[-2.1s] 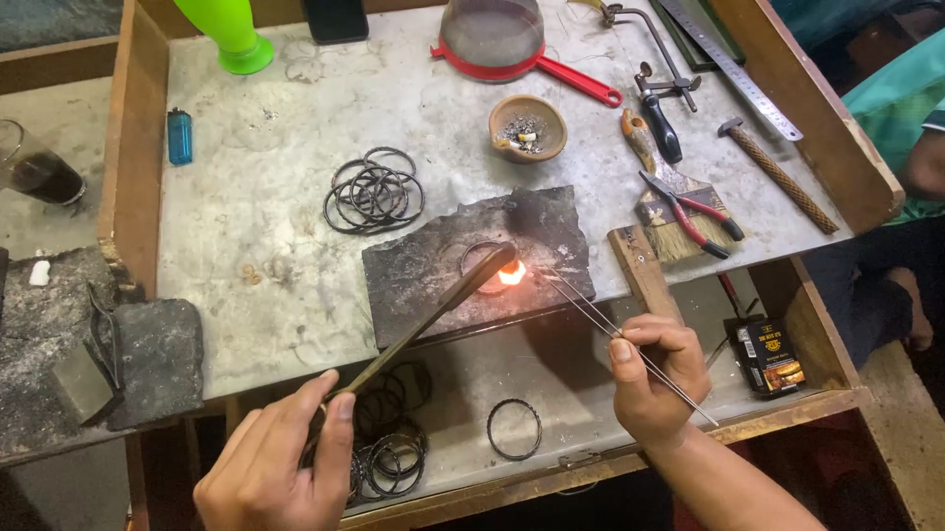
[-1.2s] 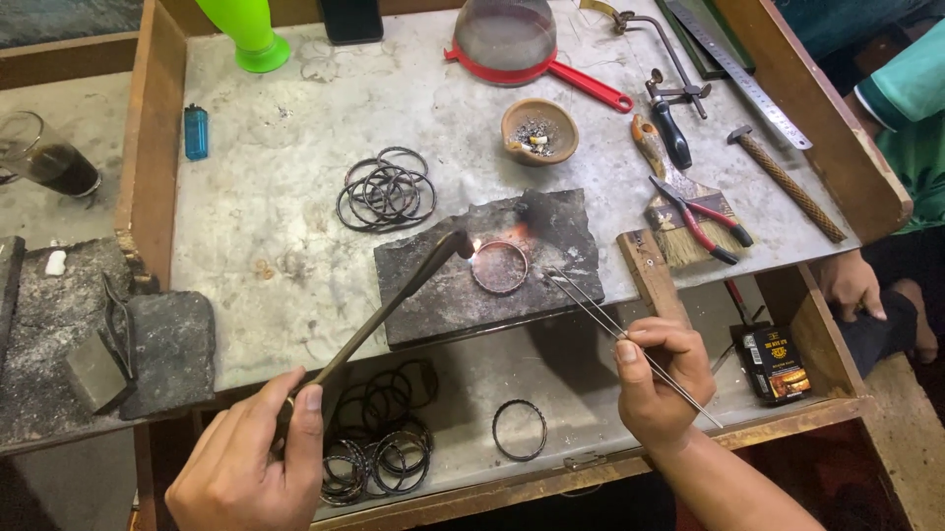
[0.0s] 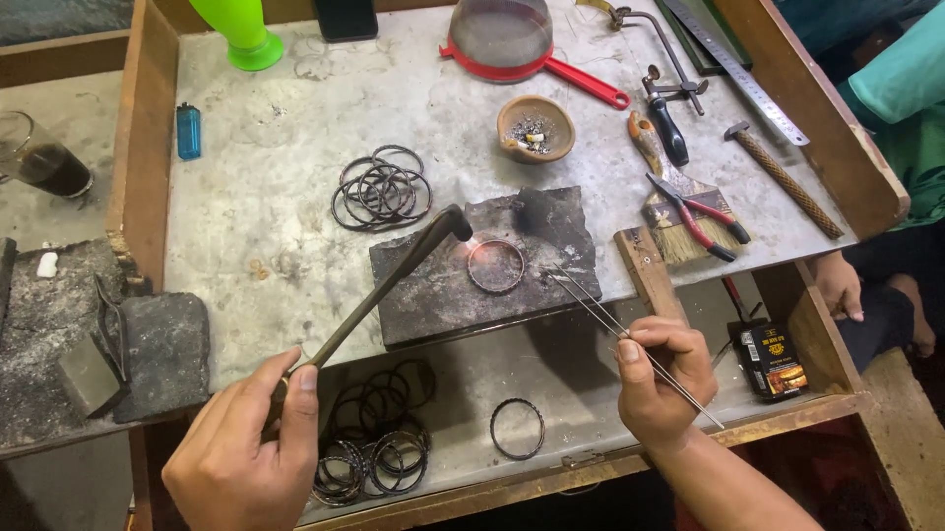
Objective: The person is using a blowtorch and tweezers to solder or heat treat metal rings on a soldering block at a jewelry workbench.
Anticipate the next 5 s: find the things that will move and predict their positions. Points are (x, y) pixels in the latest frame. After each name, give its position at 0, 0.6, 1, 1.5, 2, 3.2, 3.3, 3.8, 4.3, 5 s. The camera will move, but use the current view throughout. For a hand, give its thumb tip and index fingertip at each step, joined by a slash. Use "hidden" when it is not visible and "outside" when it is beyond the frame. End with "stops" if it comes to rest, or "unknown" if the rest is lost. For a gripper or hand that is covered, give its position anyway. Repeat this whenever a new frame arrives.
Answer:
brass blowtorch: (372, 302) (388, 295) (371, 347) (386, 364) (428, 342) (137, 303) (110, 306) (302, 352) (303, 308) (225, 240)
long metal tweezers: (635, 348) (636, 349) (635, 347) (634, 346) (638, 347) (590, 262) (573, 239) (644, 310) (622, 307) (599, 267)
dark metal ring: (495, 265) (495, 265) (495, 265) (495, 265) (495, 265) (476, 259) (444, 237) hidden hidden hidden
left hand: (305, 366)/(295, 355) (331, 361)/(316, 342) (300, 430)/(288, 397) (311, 441)/(305, 410) (356, 393)/(349, 378) (139, 420)/(126, 406) (126, 426)/(99, 407) (268, 438)/(242, 393) (269, 383)/(249, 347) (230, 312)/(207, 285)
right hand: (631, 341)/(641, 342) (634, 342)/(641, 343) (631, 343)/(640, 342) (631, 341)/(639, 340) (635, 341)/(643, 340) (560, 259)/(563, 253) (530, 234)/(536, 227) (617, 307)/(619, 300) (615, 329)/(620, 300) (590, 316)/(613, 267)

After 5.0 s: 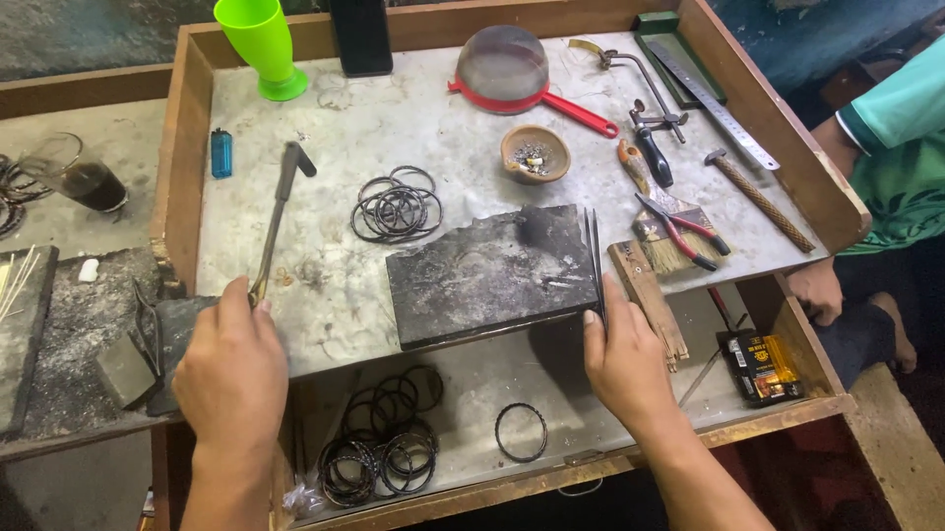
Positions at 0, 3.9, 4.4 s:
brass blowtorch: (272, 239) (276, 260) (276, 260)
left hand: (263, 309)/(244, 284) (467, 506)/(461, 487) outside
right hand: (589, 316)/(609, 273) outside (532, 473)/(532, 448)

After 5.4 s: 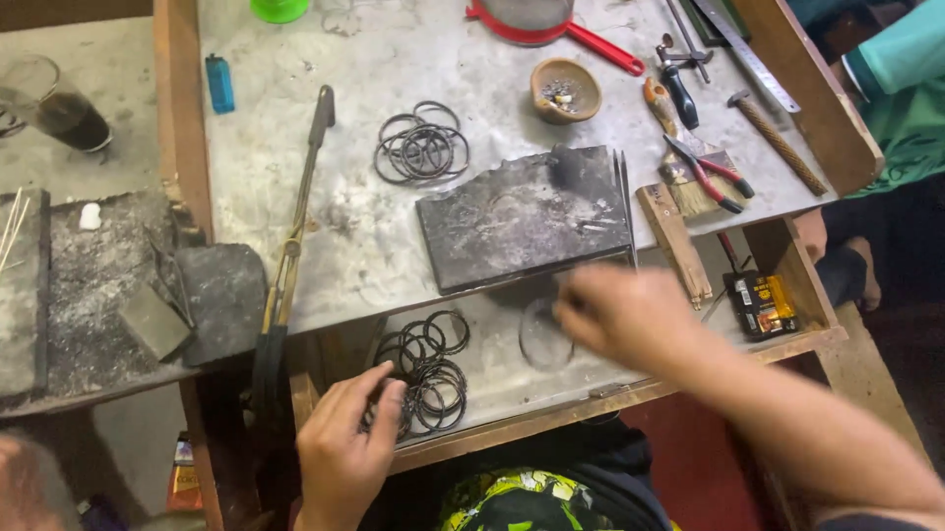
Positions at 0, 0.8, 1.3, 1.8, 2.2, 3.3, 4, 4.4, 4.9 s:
brass blowtorch: (303, 199) (292, 201) (312, 242) (329, 278) (340, 300) (342, 297) (157, 288) (302, 328) (448, 296)
long metal tweezers: (626, 211) (626, 211) (626, 211) (626, 211) (626, 211) (626, 211) (626, 211) (626, 211) (679, 177)
dark metal ring: (546, 333) (517, 222) stops
yellow lighter: (780, 299) (780, 299) (775, 287) (771, 287) (735, 264) (575, 358) (790, 296) (802, 299) (802, 299)
left hand: (399, 389)/(391, 370) (292, 264)/(273, 239) unknown
right hand: (558, 306)/(572, 310) (799, 265)/(802, 267) (778, 297)/(785, 290) (775, 304)/(786, 280) (755, 265)/(755, 265) (587, 320)/(550, 330) (740, 288)/(757, 275) (654, 260)/(662, 229) (667, 170)/(672, 169)

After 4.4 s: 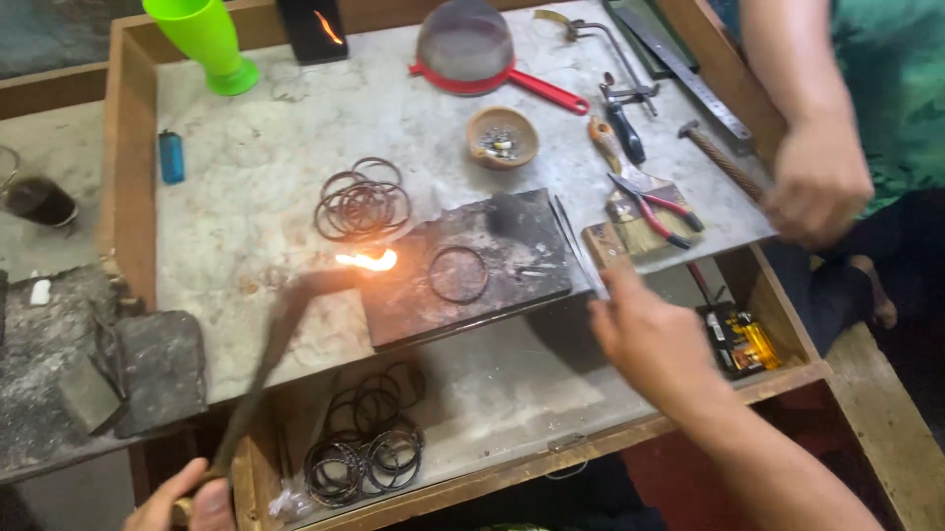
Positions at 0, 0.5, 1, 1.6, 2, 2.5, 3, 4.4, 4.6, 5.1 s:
brass blowtorch: (258, 386) (363, 361) (373, 365) (331, 362) (304, 363) (365, 373) (347, 361) (350, 313) (339, 340) (398, 335)
long metal tweezers: (579, 254) (611, 221) (565, 352) (564, 347) (543, 281) (582, 319) (563, 337) (564, 337) stops
left hand: (215, 488)/(202, 460) (308, 424)/(291, 412) (314, 438)/(304, 418) (262, 440)/(253, 425) (246, 448)/(238, 432) (290, 450)/(278, 419) (291, 446)/(278, 428) (298, 382)/(282, 374) (287, 422)/(270, 401) (336, 398)/(322, 386)
right hand: (597, 306)/(603, 273) (590, 218)/(598, 216) (551, 358)/(559, 349) (548, 348)/(554, 342) (530, 285)/(534, 275) (569, 321)/(573, 305) (557, 342)/(560, 334) (556, 341)/(562, 332) (560, 341)/(565, 333) (566, 343)/(569, 335)

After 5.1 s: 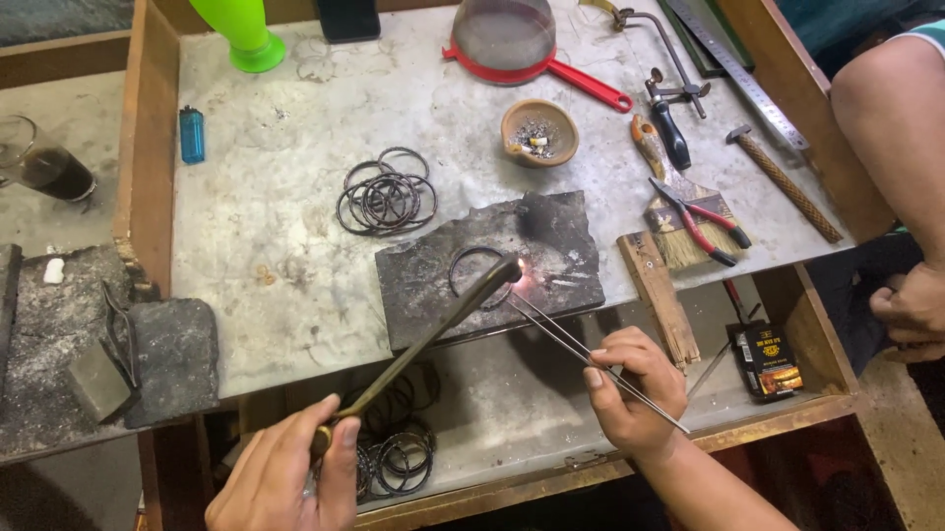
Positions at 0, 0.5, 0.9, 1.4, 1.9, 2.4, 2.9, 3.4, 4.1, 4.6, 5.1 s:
brass blowtorch: (416, 350) (384, 313) (356, 331) (370, 377) (359, 385) (403, 383) (373, 393) (394, 398) (348, 378) (335, 368) (352, 331)
long metal tweezers: (598, 363) (600, 365) (601, 363) (604, 362) (606, 364) (616, 361) stops
left hand: (348, 416)/(334, 400) (328, 375)/(312, 366) (294, 403)/(280, 391) (299, 461)/(289, 435) (288, 475)/(279, 445) (329, 464)/(320, 436) (302, 482)/(290, 456) (322, 479)/(313, 445) (283, 474)/(274, 440) (274, 448)/(268, 426) (290, 401)/(279, 392)
right hand: (594, 367)/(598, 359) (594, 367)/(598, 359) (596, 365)/(600, 359) (599, 364)/(603, 358) (602, 366)/(605, 358) (609, 361)/(614, 355) (609, 360)/(615, 355) (613, 361)/(616, 352) (615, 358)/(619, 350) stops

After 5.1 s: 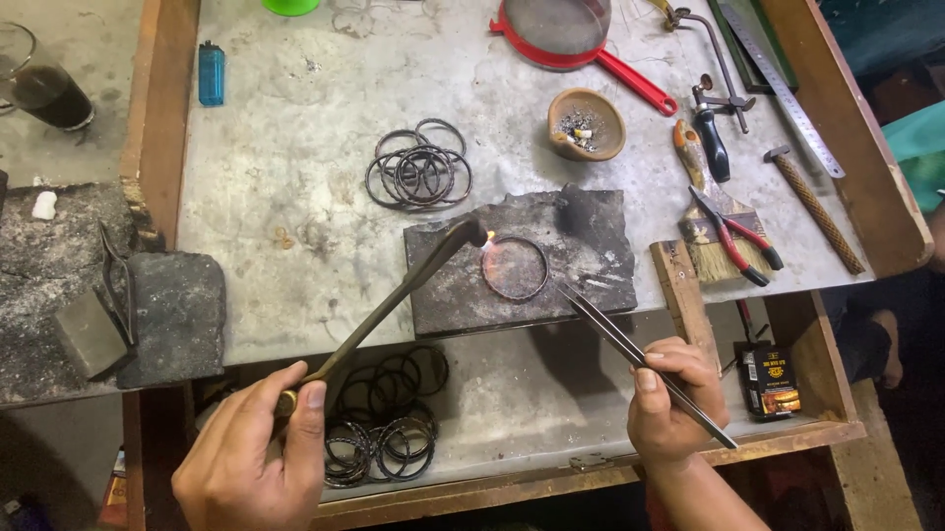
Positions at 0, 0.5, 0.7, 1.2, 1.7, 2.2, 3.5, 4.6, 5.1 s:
brass blowtorch: (382, 311) (389, 305) (374, 325) (406, 302) (453, 317) (422, 366) (386, 370) (385, 361) (449, 368)
long metal tweezers: (648, 367) (649, 368) (649, 366) (650, 367) (658, 367) (660, 366) (631, 372) (690, 314) (664, 352)
dark metal ring: (514, 267) (514, 267) (514, 267) (514, 267) (514, 267) (514, 267) (514, 267) (542, 258) (544, 264)
left hand: (313, 380)/(300, 368) (325, 374)/(310, 364) (302, 407)/(289, 385) (340, 363)/(326, 353) (383, 373)/(370, 359) (342, 443)/(330, 411) (317, 450)/(309, 419) (303, 454)/(287, 418) (376, 432)/(363, 400)
right hand: (651, 369)/(652, 362) (653, 371)/(655, 364) (652, 371)/(656, 364) (652, 372)/(655, 363) (661, 370)/(663, 363) (662, 369)/(664, 361) (616, 380)/(625, 367) (687, 312)/(682, 302) (653, 358)/(665, 341)

